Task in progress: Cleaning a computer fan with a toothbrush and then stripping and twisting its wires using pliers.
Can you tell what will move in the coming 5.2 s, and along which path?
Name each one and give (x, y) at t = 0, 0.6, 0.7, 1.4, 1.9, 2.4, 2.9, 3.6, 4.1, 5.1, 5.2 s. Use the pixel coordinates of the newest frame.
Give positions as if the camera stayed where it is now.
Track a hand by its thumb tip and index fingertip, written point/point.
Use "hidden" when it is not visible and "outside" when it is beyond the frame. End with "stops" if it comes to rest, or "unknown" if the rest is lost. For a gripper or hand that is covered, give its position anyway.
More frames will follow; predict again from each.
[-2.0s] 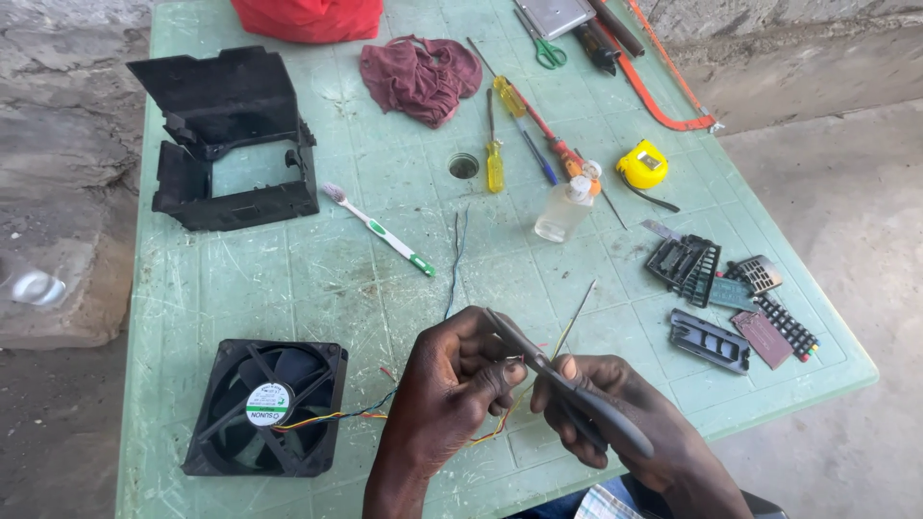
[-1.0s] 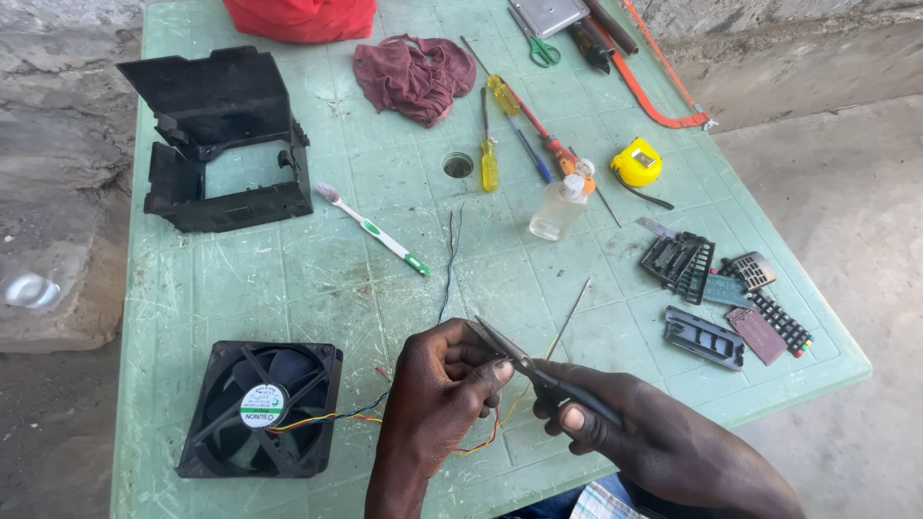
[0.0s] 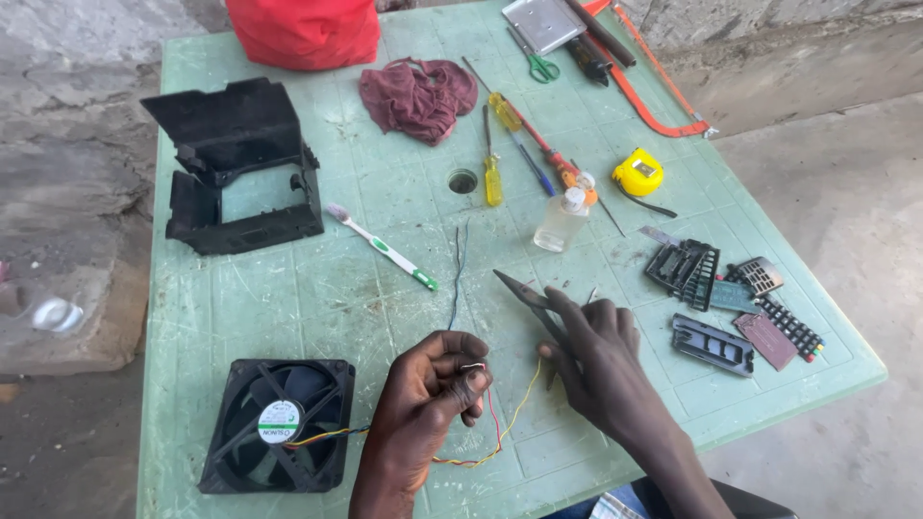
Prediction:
needle-nose pliers: (548, 313) (543, 301) (543, 301) (543, 301) (543, 301) (543, 301) (543, 301) (543, 301) (543, 301) (543, 326) (546, 334)
left hand: (488, 376)/(488, 359) (514, 370)/(511, 376) (517, 376)/(516, 379) (567, 414)/(543, 409) (522, 400)/(528, 411) (530, 402)/(533, 407) (520, 399)/(531, 411) (515, 397)/(525, 409) (516, 400)/(524, 414) (440, 373)/(452, 371) (452, 372)/(467, 372)
right hand: (545, 349)/(549, 292) (525, 370)/(522, 338) (520, 365)/(522, 360) (545, 370)/(599, 412) (592, 370)/(589, 392) (546, 397)/(570, 412) (536, 415)/(527, 380) (588, 385)/(551, 374) (557, 392)/(544, 371) (558, 337)/(553, 343) (564, 345)/(551, 360)

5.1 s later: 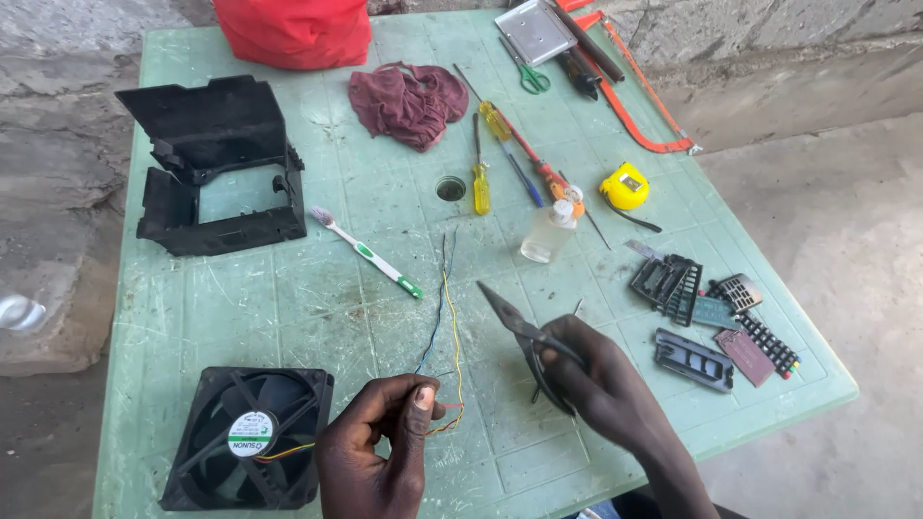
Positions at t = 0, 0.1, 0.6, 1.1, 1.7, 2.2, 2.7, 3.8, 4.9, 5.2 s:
needle-nose pliers: (531, 343) (534, 352) (546, 395) (585, 413) (530, 484) (533, 480) hidden (611, 378) (658, 423) (678, 394)
left hand: (425, 391)/(437, 389) (437, 390)/(452, 390) (457, 391)/(470, 393) (461, 376)/(474, 377) (483, 400)/(497, 407) (474, 406)/(487, 422) (441, 390)/(455, 396) (470, 393)/(489, 414) (499, 418)/(515, 441) (509, 440)/(522, 451)
right hand: (546, 355)/(540, 361) (552, 364)/(538, 378) (521, 421)/(572, 420) (591, 446)/(537, 438) outside (552, 515)/outside unknown

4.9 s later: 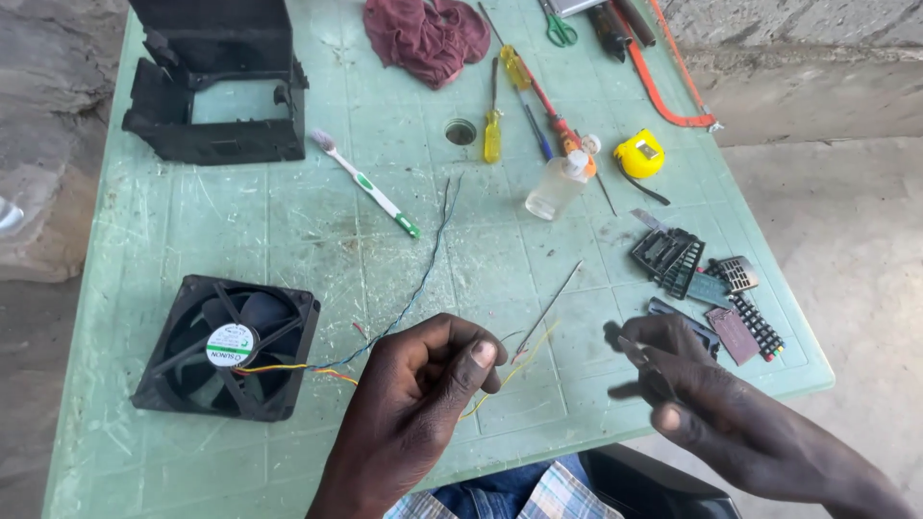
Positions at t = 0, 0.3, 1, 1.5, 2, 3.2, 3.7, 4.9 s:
needle-nose pliers: (646, 372) (671, 343) (583, 303) stops
left hand: (489, 346)/(501, 372) (496, 367)/(508, 381) (495, 368)/(512, 394) (526, 383)/(532, 410) (518, 373)/(523, 400) (443, 288)/(477, 214) (436, 178)/(425, 109) (230, 364)/(245, 347)
right hand: (661, 415)/(619, 373) (664, 369)/(635, 377) (593, 315)/(592, 299) (556, 383)/(551, 369) (569, 400)/(547, 346) (573, 333)/(548, 222) (572, 338)/(466, 196) (230, 374)/(249, 364)

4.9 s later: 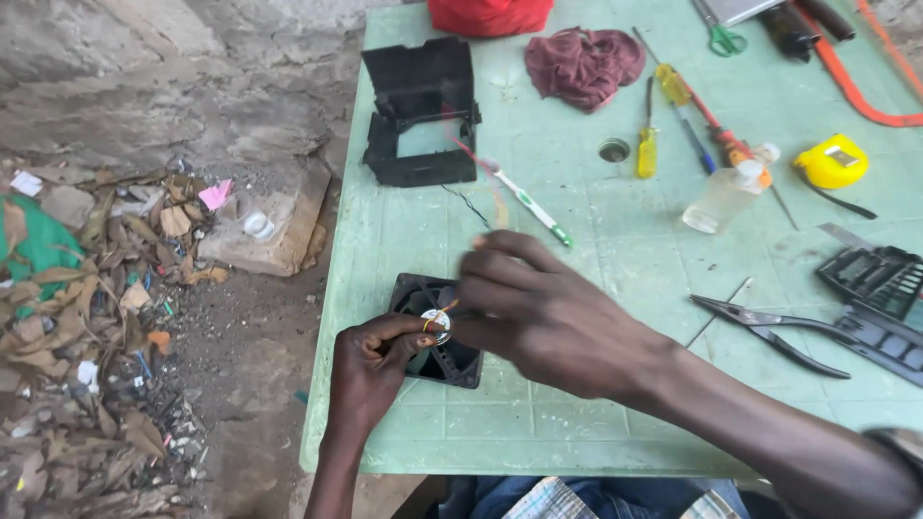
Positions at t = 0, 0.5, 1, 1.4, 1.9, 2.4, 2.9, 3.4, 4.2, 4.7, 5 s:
black computer fan with coloured wires: (437, 330) (434, 315) (427, 316) (428, 312) (435, 314) (521, 298) (548, 278) (548, 274) (546, 278) (555, 279) (554, 284)
left hand: (428, 335)/(438, 323) (417, 320)/(431, 322) (419, 336)/(432, 342) (434, 323)/(443, 321) (419, 330)/(433, 316) (509, 308)/(519, 295) (508, 325)/(469, 284) (531, 307)/(539, 294) (548, 319)/(566, 314) (537, 303)/(564, 305) (542, 306)/(566, 307)
right hand: (454, 328)/(465, 323) (514, 331)/(499, 322) (453, 273)/(453, 270) (421, 279)/(399, 257) (462, 312)/(458, 314) (547, 278)/(547, 277) (558, 311)/(556, 293) (560, 302)/(555, 301) (551, 290)/(544, 281) (557, 283)/(555, 277) (579, 276)/(564, 259)

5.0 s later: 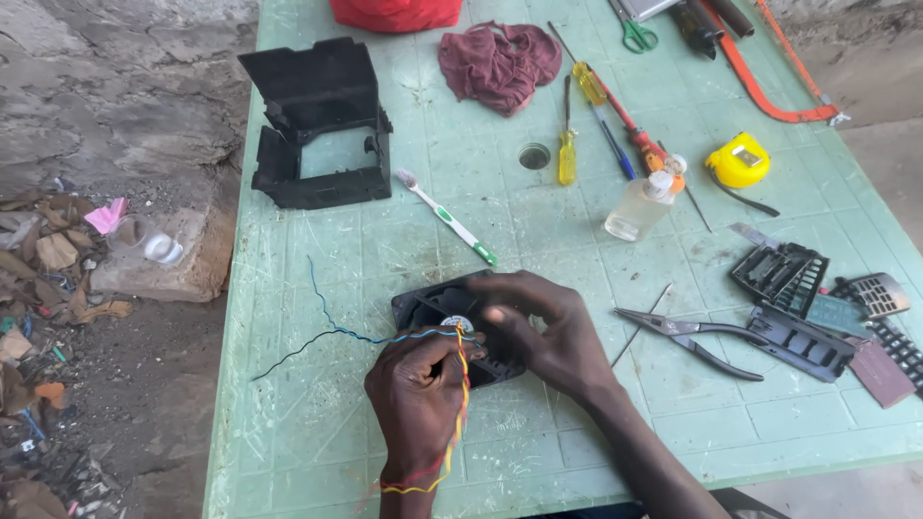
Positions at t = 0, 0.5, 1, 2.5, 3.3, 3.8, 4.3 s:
left hand: (451, 348)/(476, 349) (474, 347)/(470, 342) (436, 369)/(476, 355) (490, 363)/(491, 361) (483, 353)/(503, 366) (466, 366)/(503, 372) (476, 355)/(502, 379)
right hand: (481, 321)/(467, 301) (482, 342)/(479, 340) (464, 313)/(468, 316) (481, 329)/(477, 324) (531, 401)/(539, 379) (507, 411)/(511, 419) (532, 390)/(494, 412)

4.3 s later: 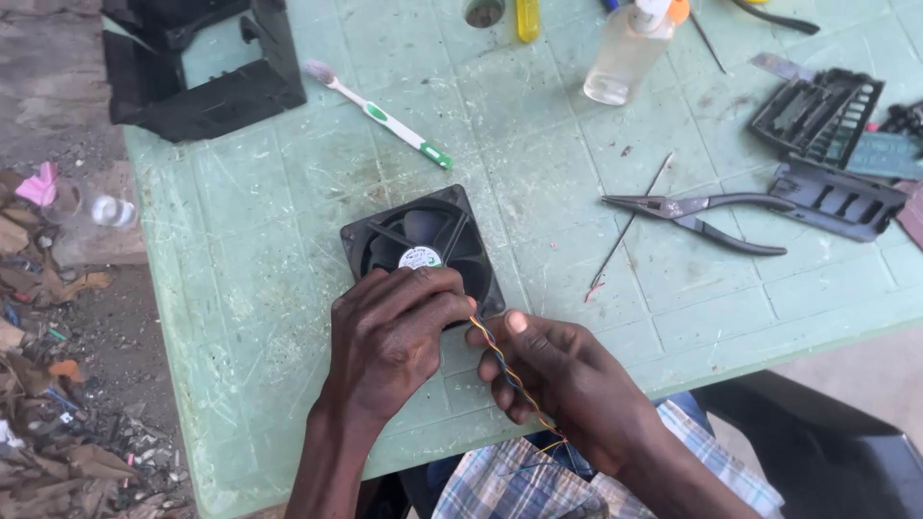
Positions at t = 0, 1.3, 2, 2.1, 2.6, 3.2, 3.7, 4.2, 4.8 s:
thin metal rod: (632, 221) (632, 221) (632, 221) (624, 245) (636, 325) (686, 321) (518, 316) (500, 373) (545, 294)
left hand: (432, 292)/(465, 316) (450, 292)/(472, 315) (464, 313)/(467, 327) (458, 318)/(466, 332) (467, 309)/(473, 325) (453, 334)/(432, 294) (439, 323)/(427, 298) (432, 324)/(428, 303) (436, 331)/(448, 308)
right hand: (506, 319)/(469, 348) (491, 338)/(488, 349) (630, 275)/(595, 268) (620, 288)/(602, 287) (698, 347)/(693, 335) (680, 381)/(664, 382) (503, 325)/(513, 348) (488, 372)/(496, 389) (518, 297)/(528, 324)

